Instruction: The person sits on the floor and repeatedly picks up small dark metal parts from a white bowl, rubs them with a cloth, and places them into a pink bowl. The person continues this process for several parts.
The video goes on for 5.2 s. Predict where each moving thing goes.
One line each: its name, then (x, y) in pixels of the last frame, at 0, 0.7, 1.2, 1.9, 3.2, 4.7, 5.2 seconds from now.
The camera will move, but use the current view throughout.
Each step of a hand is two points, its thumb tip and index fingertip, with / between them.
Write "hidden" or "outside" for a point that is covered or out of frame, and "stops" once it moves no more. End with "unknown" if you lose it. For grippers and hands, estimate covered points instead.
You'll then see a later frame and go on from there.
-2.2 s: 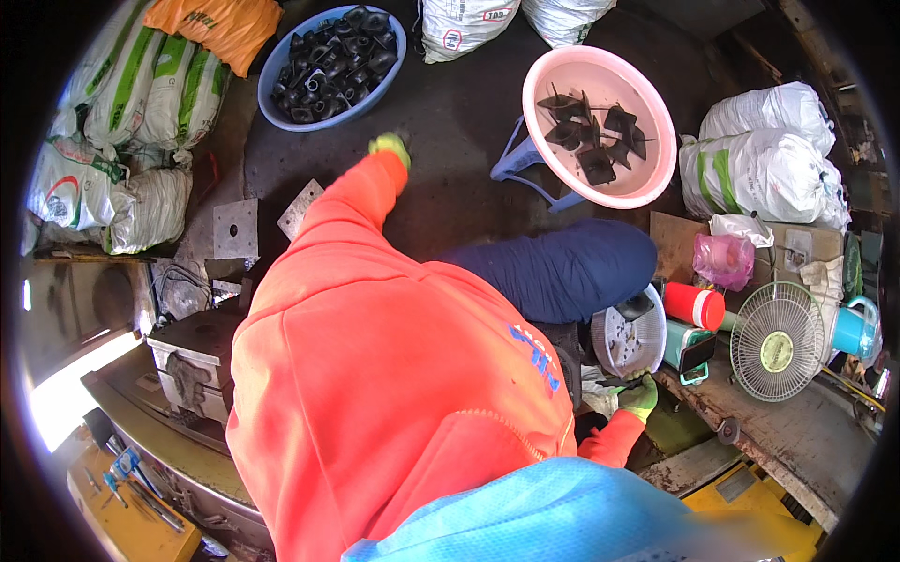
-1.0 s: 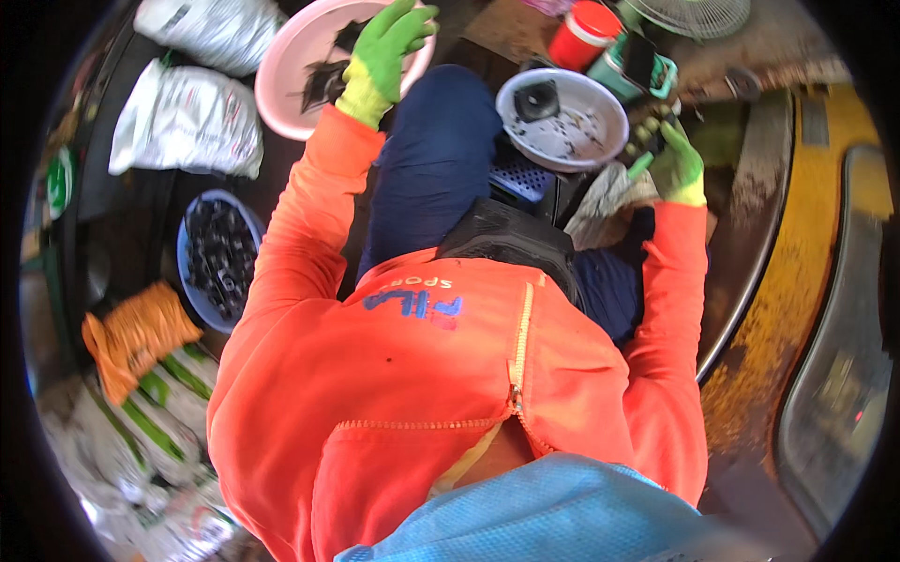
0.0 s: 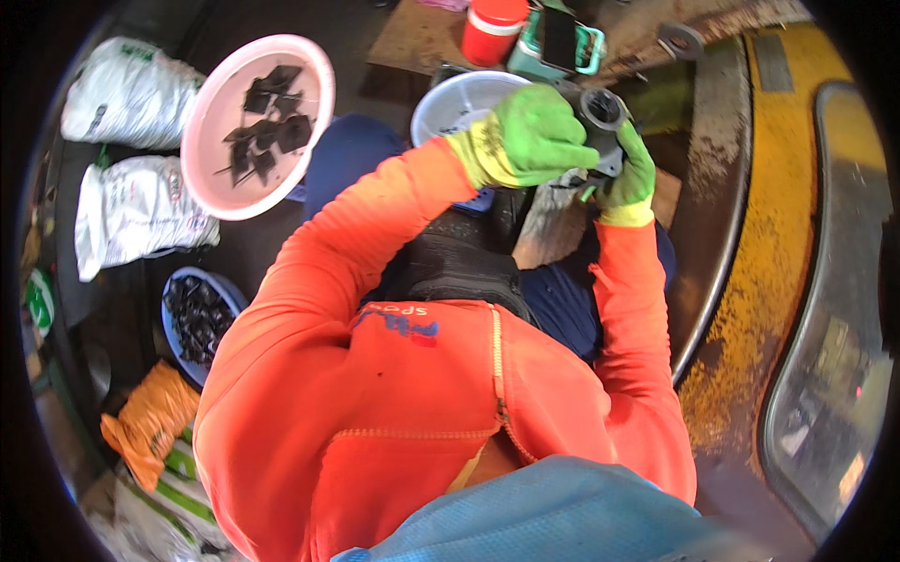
black flanged part with round neck: (598, 129) (578, 118) (585, 156) (599, 137) (596, 145) (598, 168) (563, 226)
left hand: (564, 168)/(587, 156) (592, 142)/(600, 88) (588, 188)/(610, 141) (609, 168)/(615, 105) (605, 174)/(622, 115) (607, 199)/(620, 142) (540, 260)/(598, 238)
right hand: (626, 123)/(609, 99) (566, 142)/(572, 112) (527, 179)/(548, 124) (572, 136)/(580, 100) (556, 146)/(591, 103) (564, 162)/(577, 119) (528, 216)/(517, 170)

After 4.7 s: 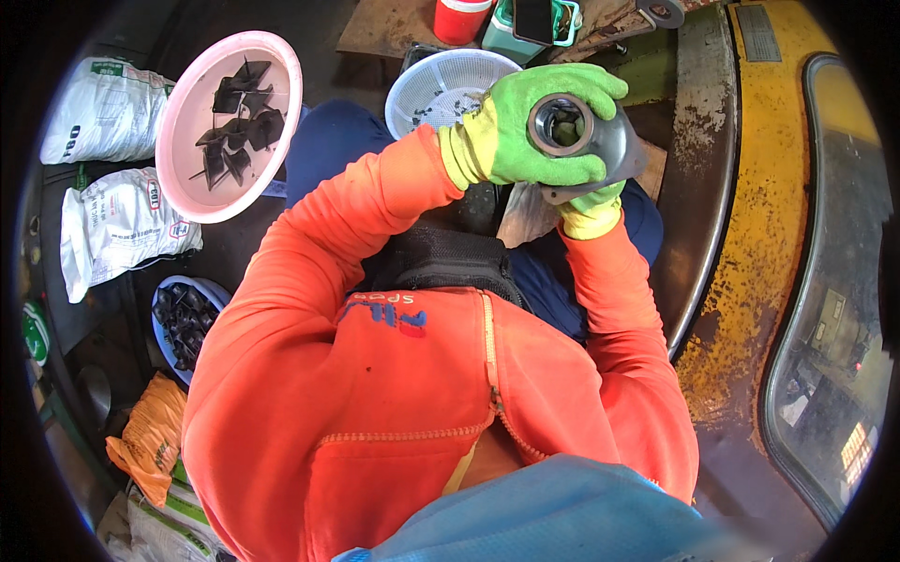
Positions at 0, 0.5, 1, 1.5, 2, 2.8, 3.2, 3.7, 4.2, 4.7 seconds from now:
black flanged part with round neck: (579, 140) (545, 203) (557, 91) (502, 93) (501, 95) (500, 81) (529, 87) (538, 105) (511, 95) (511, 89)
small green-handled trimming knife: hidden hidden (594, 135) (588, 103) (545, 102) (528, 110) (559, 172) (558, 148) (557, 126) (555, 104)
left hand: (590, 172)/(601, 112) (521, 241)/(583, 214) (546, 125)/(573, 40) (503, 37)/(550, 58) (502, 54)/(555, 49) (490, 65)/(531, 20) (536, 120)/(546, 30) (543, 164)/(542, 23) (505, 54)/(547, 69) (505, 68)/(551, 45)
right hand: (542, 136)/(554, 91) (508, 195)/(494, 147) (589, 99)/(574, 81) (597, 103)/(586, 88) (553, 118)/(554, 92) (533, 125)/(519, 110) (555, 129)/(525, 139) (567, 115)/(548, 100) (594, 105)/(593, 82) (555, 124)/(560, 92)

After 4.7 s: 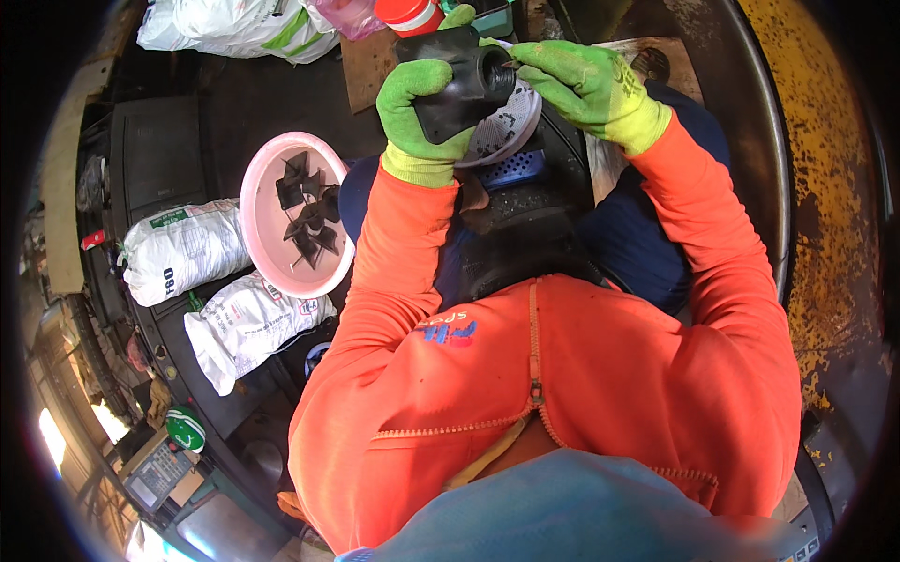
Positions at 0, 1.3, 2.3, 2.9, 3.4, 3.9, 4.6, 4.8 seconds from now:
black flanged part with round neck: (456, 81) (439, 59) (392, 338) hidden hidden hidden hidden hidden
small green-handled trimming knife: (510, 65) (604, 135) (551, 91) (554, 103) (461, 186) (431, 126) (456, 101) (450, 105)
left hand: (426, 74)/(465, 18) (475, 85)/(407, 1) (407, 337)/(392, 333) (351, 361)/(351, 361) (410, 257)/(380, 208) (455, 133)/(461, 134) (477, 104)/(459, 97) (486, 111)/(464, 95)
right hand: (525, 81)/(505, 51) (567, 13)/(530, 27) (512, 65)/(508, 73) (522, 87)/(503, 79) (466, 181)/(444, 145) unknown

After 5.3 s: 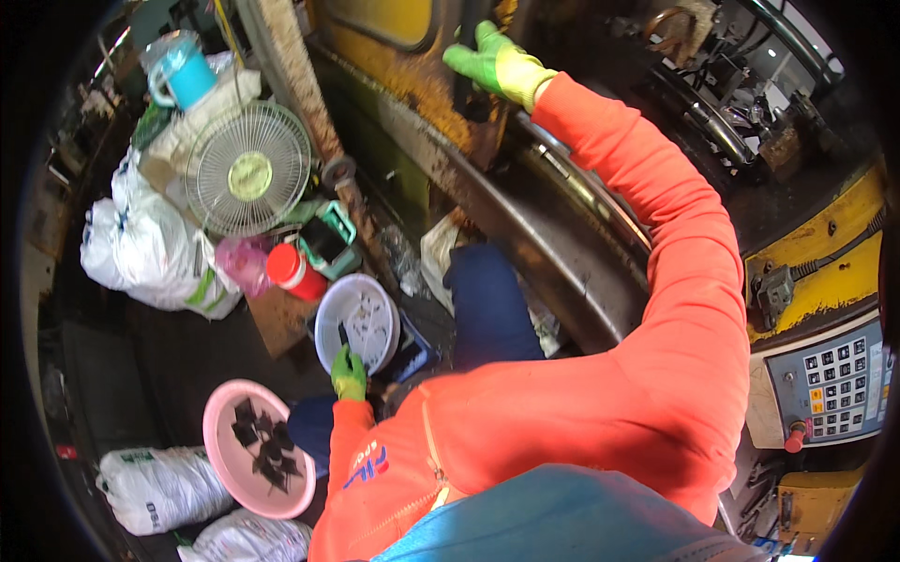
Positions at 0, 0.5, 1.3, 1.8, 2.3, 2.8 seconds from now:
yellow sliding machine door with window: (394, 42) (430, 16) (430, 16) (366, 21) outside outside
black flanged part with sprue: hidden hidden (635, 24) (263, 410) (257, 463) hidden
left hand: (354, 355)/(346, 347) (325, 377)/(318, 369) (364, 287)/(374, 263) (277, 418)/(267, 409) (256, 447)/(252, 445) (385, 366)/(381, 357)
right hand: (452, 38)/(461, 36) (717, 48)/(723, 54) (651, 40)/(645, 23) (430, 28)/(450, 4) (456, 29)/(458, 31) (511, 79)/(521, 72)

